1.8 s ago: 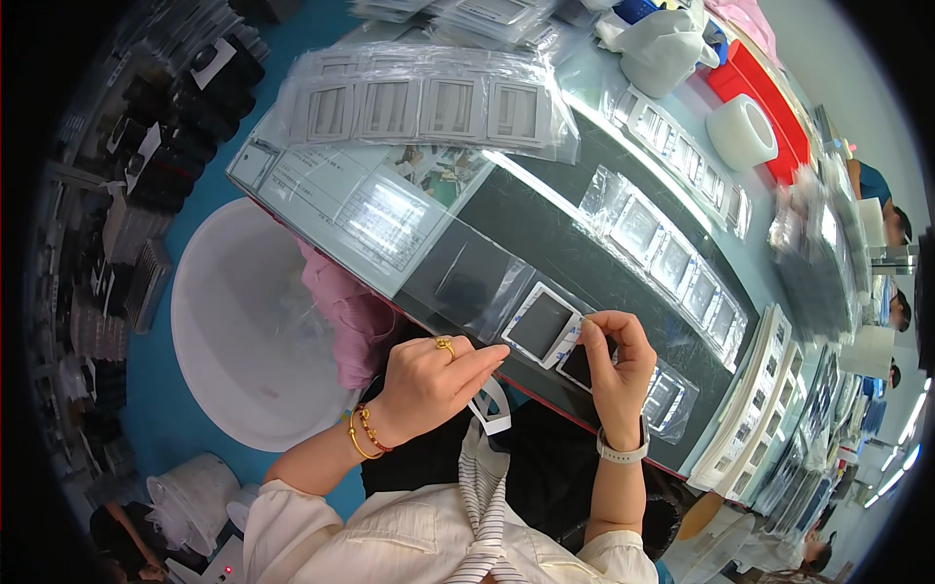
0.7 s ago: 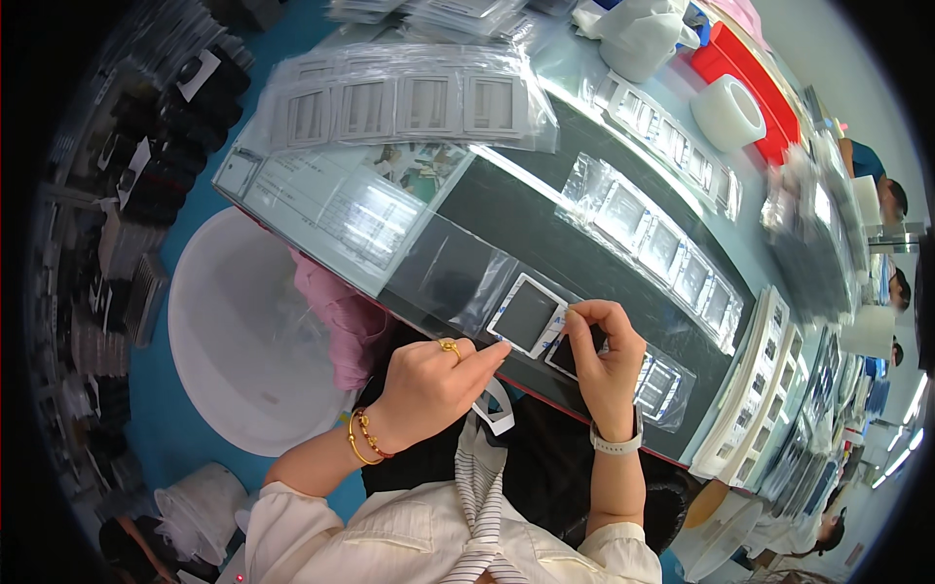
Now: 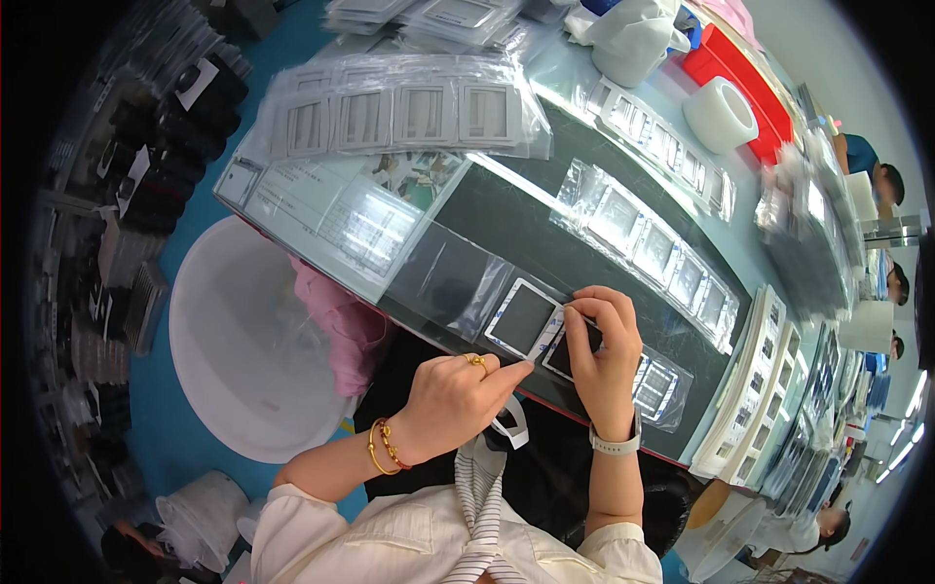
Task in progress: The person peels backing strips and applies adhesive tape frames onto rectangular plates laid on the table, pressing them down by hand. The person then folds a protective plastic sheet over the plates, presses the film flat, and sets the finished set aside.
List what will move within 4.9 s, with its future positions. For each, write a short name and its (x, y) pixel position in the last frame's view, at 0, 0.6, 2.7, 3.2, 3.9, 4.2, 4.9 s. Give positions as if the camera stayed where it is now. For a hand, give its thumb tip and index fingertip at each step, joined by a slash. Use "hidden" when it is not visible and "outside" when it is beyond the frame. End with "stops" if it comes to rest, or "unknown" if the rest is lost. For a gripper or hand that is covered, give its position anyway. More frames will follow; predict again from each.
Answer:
clear plastic sheet with four rectangular plates: (589, 362) (589, 362) (589, 362) (589, 362) (596, 360) (591, 353) (572, 346)
left hand: (511, 381)/(524, 366) (511, 381)/(527, 365) (316, 169)/(312, 160) (496, 339)/(507, 306) (455, 303)/(476, 282) (458, 302)/(476, 285) (510, 339)/(516, 258)
right hand: (569, 315)/(574, 311) (564, 310)/(570, 305) (774, 457)/(790, 442) (711, 384)/(718, 386) (741, 412)/(746, 409) (696, 405)/(698, 394) unknown

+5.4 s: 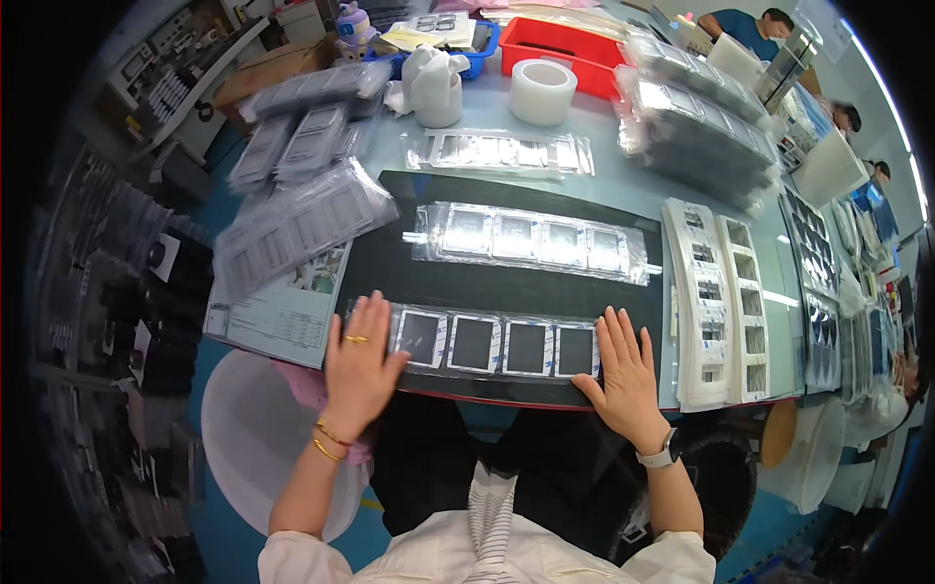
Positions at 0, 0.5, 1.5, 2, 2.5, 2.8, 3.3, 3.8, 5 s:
clear plastic sheet with four rectangular plates: (501, 346) (501, 349) (540, 247) (544, 246) (531, 242) stops
clear plastic sheet with four rectangular plates: (297, 228) (297, 228) (297, 228) (297, 228) (296, 238) (294, 237) (396, 314) (476, 349) (478, 350)
white and blue adhesive tape frame: (419, 339) (418, 342) (469, 233) hidden hidden hidden hidden hidden hidden
left hand: (405, 361)/(392, 307) (394, 345)/(382, 310) (438, 240)/(443, 225) (444, 241)/(447, 225) (359, 230)/(339, 193) (356, 231)/(335, 193) (466, 335)/(466, 324) (412, 330)/(408, 303) (401, 343)/(403, 321)
right hand: (574, 376)/(603, 319) (600, 370)/(621, 376) (634, 266)/(645, 277) (641, 269)/(655, 252) (563, 363)/(563, 344) (557, 365)/(558, 346) (538, 368)/(549, 334) (586, 345)/(590, 333) (593, 350)/(603, 352)

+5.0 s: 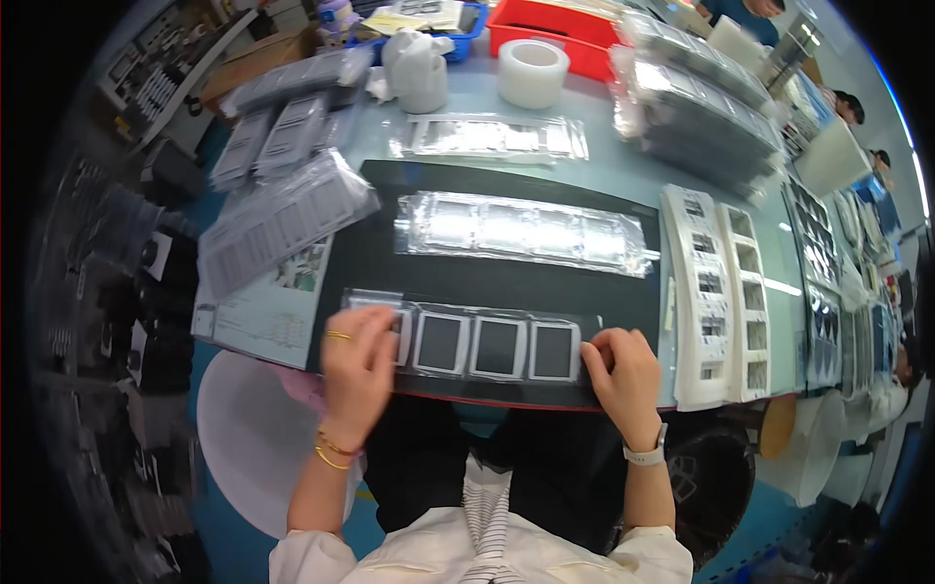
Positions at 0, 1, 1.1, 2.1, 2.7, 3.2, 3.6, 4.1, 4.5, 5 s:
left hand: (388, 339)/(389, 316) (541, 395)/(559, 360) (542, 394)/(559, 358) (539, 418)/(551, 408) (581, 388)/(590, 382) (582, 389)/(589, 383) (542, 322)/(549, 326) (467, 306)/(484, 309) (227, 330)/(231, 319) (208, 329)/(210, 325)
right hand: (591, 346)/(602, 348) (587, 345)/(597, 350) (587, 345)/(597, 350) (602, 368)/(603, 372) (596, 393)/(602, 391) (597, 391)/(602, 390) (610, 388)/(614, 388) (608, 341)/(617, 347) (622, 341)/(635, 350) (622, 343)/(635, 345)

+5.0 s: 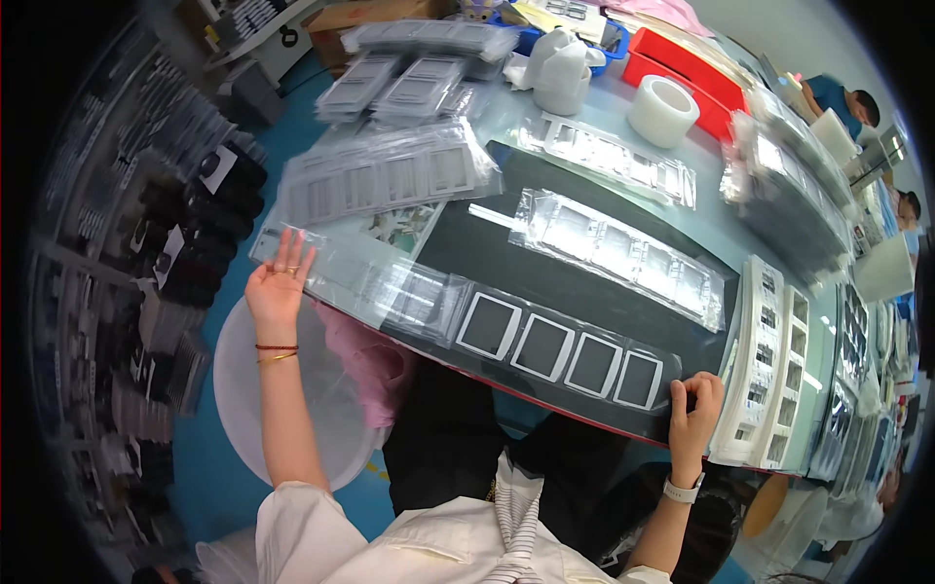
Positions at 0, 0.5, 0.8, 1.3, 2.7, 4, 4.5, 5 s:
white and blue adhesive tape frame: hidden hidden hidden hidden (569, 477) (636, 383) stops
white backing strip with cutouts: (760, 359) (760, 359) (762, 354) (832, 311) (584, 478) (559, 442) stops
left hand: (266, 259)/(271, 255) (210, 239)/(224, 237) (232, 228)/(249, 219) (293, 252)/(326, 221) (573, 461)/(576, 457) (593, 422)/(601, 413) (592, 420)/(604, 410) (592, 421)/(606, 404)
right hand: (676, 385)/(687, 390) (714, 402)/(722, 397) (741, 391)/(745, 395) (815, 417)/(812, 413) (651, 436)/(655, 417) (665, 377)/(667, 375) stops

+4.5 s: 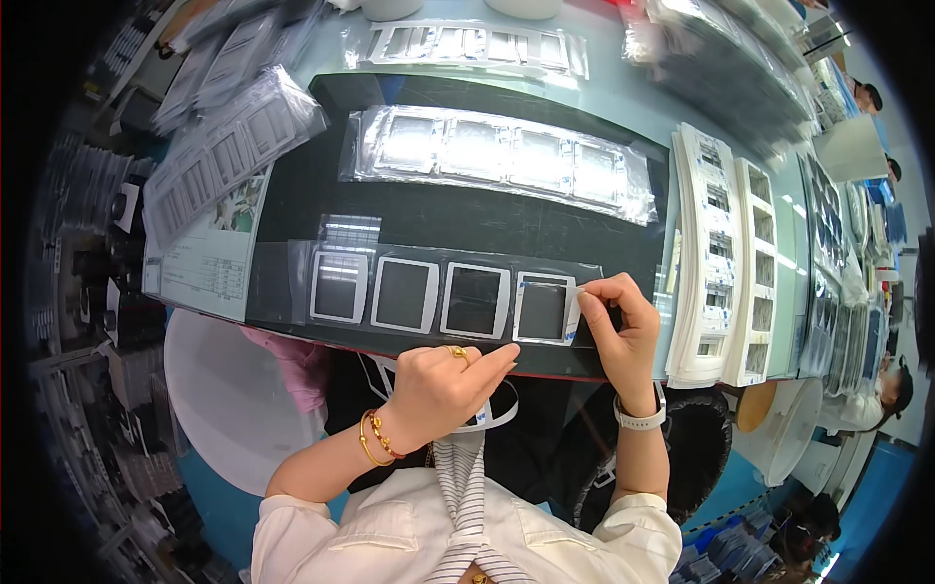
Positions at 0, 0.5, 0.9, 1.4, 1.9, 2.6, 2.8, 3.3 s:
white backing strip with cutouts: (453, 409) (451, 408) (444, 410) (445, 408) (460, 414) (481, 416) (476, 416) (467, 410)
left hand: (501, 365)/(512, 350) (502, 365)/(512, 343) (503, 362)/(512, 346) (512, 365)/(526, 348) (539, 371)/(556, 349) (511, 364)/(512, 323) (514, 360)/(512, 316) (519, 335)/(518, 287)
right hand: (581, 297)/(583, 293) (580, 296)/(583, 293) (579, 297)/(583, 294) (577, 297)/(580, 293) (577, 299)/(581, 292) (578, 292)/(581, 286) (575, 291)/(580, 286) (581, 287)/(583, 271)

